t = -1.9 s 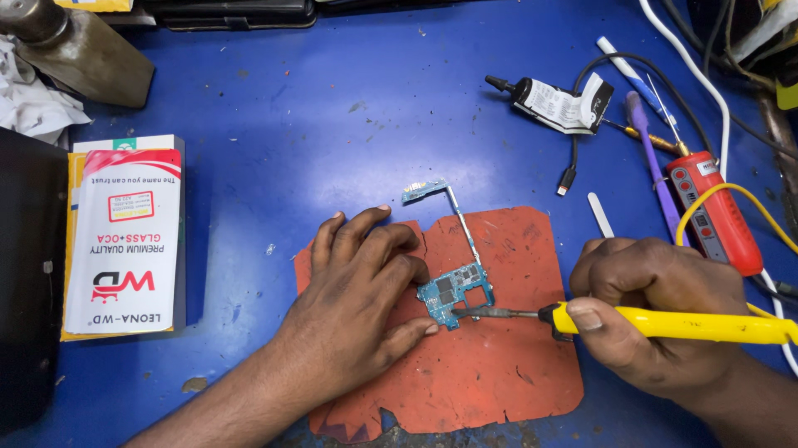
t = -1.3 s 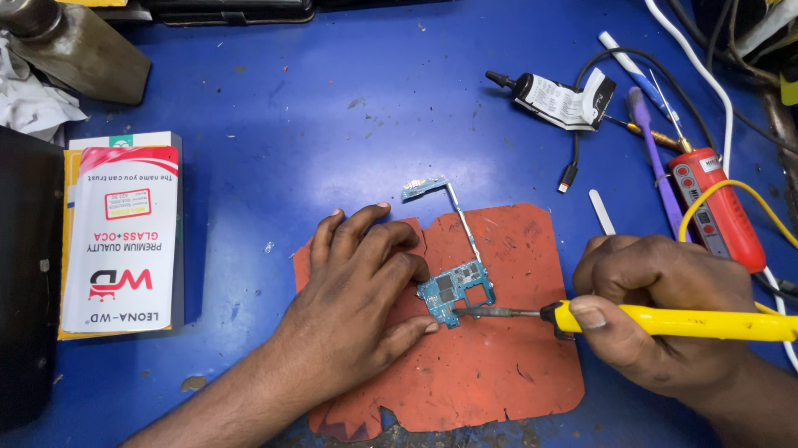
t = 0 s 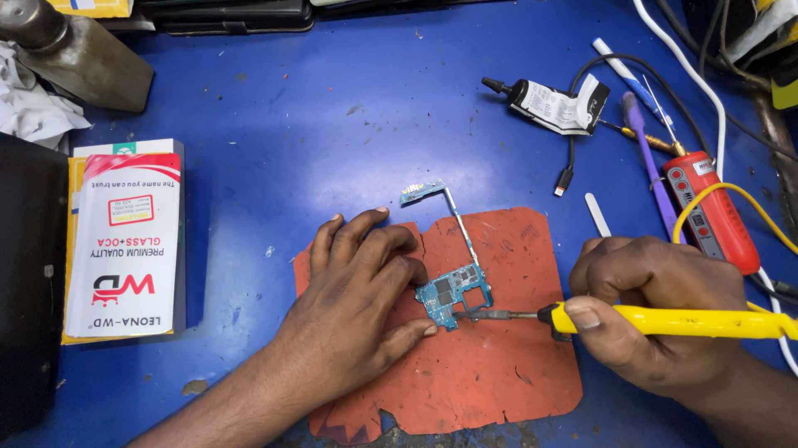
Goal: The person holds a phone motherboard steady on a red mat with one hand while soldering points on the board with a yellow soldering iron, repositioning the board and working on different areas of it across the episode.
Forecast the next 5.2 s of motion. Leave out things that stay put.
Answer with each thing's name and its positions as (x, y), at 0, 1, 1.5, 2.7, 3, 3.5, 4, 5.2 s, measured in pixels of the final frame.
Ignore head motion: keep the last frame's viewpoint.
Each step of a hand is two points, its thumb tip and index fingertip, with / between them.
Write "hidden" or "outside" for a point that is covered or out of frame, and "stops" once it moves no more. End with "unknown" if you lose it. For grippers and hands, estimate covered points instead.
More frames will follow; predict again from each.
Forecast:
yellow soldering iron: (648, 320) (648, 320) (647, 318) (647, 323) (648, 321) (647, 322) (646, 322) (652, 302)
right hand: (577, 302)/(603, 301) (576, 300)/(604, 300) (574, 299)/(601, 299) (573, 301)/(599, 301) (573, 301)/(600, 301) (574, 302)/(601, 301) (572, 301)/(600, 302) (587, 277)/(614, 279)

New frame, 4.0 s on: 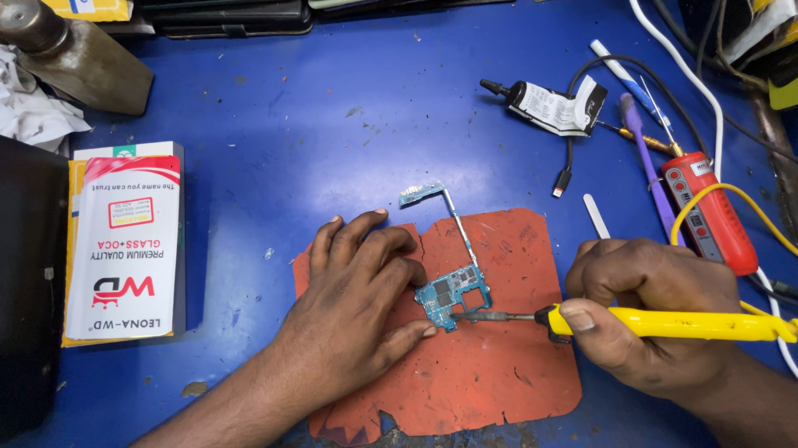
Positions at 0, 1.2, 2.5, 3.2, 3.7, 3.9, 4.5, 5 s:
yellow soldering iron: (645, 322) (650, 303) stops
right hand: (571, 301)/(598, 303) (586, 277)/(612, 280) (578, 275)/(608, 276) (583, 272)/(613, 276) (582, 274)/(611, 275) stops

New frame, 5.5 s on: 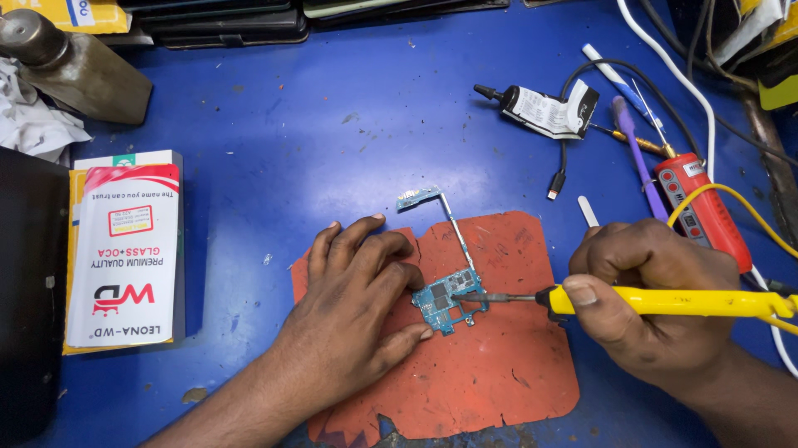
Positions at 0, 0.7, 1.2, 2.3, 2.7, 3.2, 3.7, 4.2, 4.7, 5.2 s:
right hand: (574, 278)/(604, 281) (576, 270)/(606, 274) (576, 268)/(606, 271) (567, 269)/(599, 266) (569, 267)/(599, 266) (570, 266)/(600, 266) (578, 260)/(605, 264) (579, 260)/(607, 266) (577, 263)/(605, 267) (572, 269)/(600, 268)

